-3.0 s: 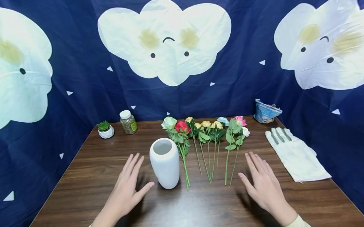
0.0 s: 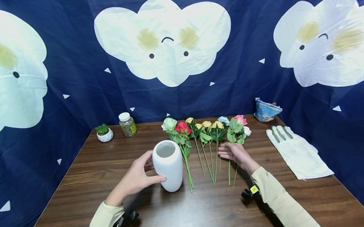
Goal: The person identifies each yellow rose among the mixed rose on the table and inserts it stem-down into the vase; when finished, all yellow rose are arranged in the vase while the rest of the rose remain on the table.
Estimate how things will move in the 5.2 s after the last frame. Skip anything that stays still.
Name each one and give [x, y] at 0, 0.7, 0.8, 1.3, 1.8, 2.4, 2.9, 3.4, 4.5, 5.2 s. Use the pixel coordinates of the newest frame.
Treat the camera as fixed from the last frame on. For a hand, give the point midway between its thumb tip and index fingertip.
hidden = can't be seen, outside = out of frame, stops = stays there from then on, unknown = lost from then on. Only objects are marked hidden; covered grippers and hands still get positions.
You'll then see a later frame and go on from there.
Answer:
yellow rose: [217, 143] [217, 143] [217, 143] [217, 143] [219, 142] [221, 139] [227, 134] [234, 132] [250, 125] [249, 122]
right hand: [218, 145] [215, 147] [214, 147] [211, 149] [214, 148] [216, 145] [220, 139] [227, 137] [241, 127] [242, 123]

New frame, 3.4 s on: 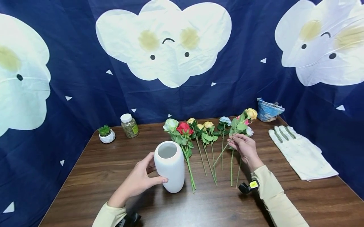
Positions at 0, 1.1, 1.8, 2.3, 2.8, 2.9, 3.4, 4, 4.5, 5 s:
yellow rose: [235, 132] [252, 125] [251, 121] [253, 121] [251, 121] [250, 121] [249, 122] [234, 118] [221, 116] [213, 116]
right hand: [229, 137] [242, 127] [244, 124] [240, 124] [237, 125] [236, 125] [235, 126] [222, 123] [208, 122] [199, 124]

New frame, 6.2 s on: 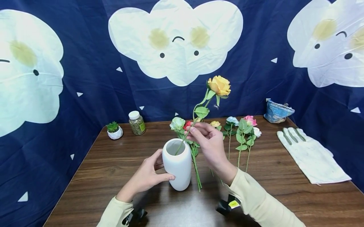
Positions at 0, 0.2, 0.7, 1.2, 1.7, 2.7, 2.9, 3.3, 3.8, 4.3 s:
yellow rose: [200, 113] [193, 113] [184, 114] [177, 115] [168, 122] [170, 139] stops
right hand: [187, 129] [180, 130] [175, 132] [169, 134] [166, 138] [227, 120] [227, 122] [227, 126] [224, 131] [220, 140]

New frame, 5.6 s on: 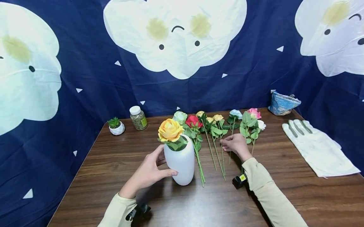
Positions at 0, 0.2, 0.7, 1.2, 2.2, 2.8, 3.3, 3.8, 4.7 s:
yellow rose: [221, 137] [221, 137] [223, 137] [226, 133] [232, 114] [236, 106] [236, 105] [237, 104] [238, 96]
right hand: [217, 142] [216, 143] [219, 144] [221, 141] [225, 122] [224, 116] [221, 117] [216, 120] [212, 111]

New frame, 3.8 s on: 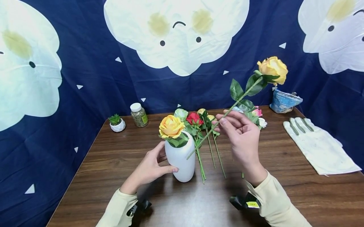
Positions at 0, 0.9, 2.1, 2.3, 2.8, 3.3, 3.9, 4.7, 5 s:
yellow rose: [239, 100] [241, 92] [200, 107] [199, 107] [187, 112] [185, 117] stops
right hand: [218, 117] [214, 108] [186, 126] [185, 127] [180, 131] [216, 126] [245, 112] [235, 121] [227, 127]

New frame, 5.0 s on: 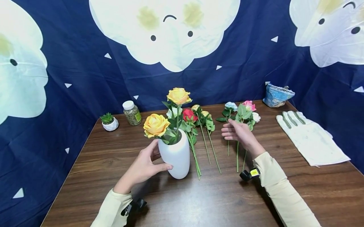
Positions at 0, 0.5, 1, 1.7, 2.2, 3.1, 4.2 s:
yellow rose: [209, 135] [209, 135] [209, 135] [209, 135] [210, 136] [214, 133] [218, 127]
right hand: [222, 123] [212, 136] [210, 142] [206, 142] [206, 143] [208, 140] [212, 133]

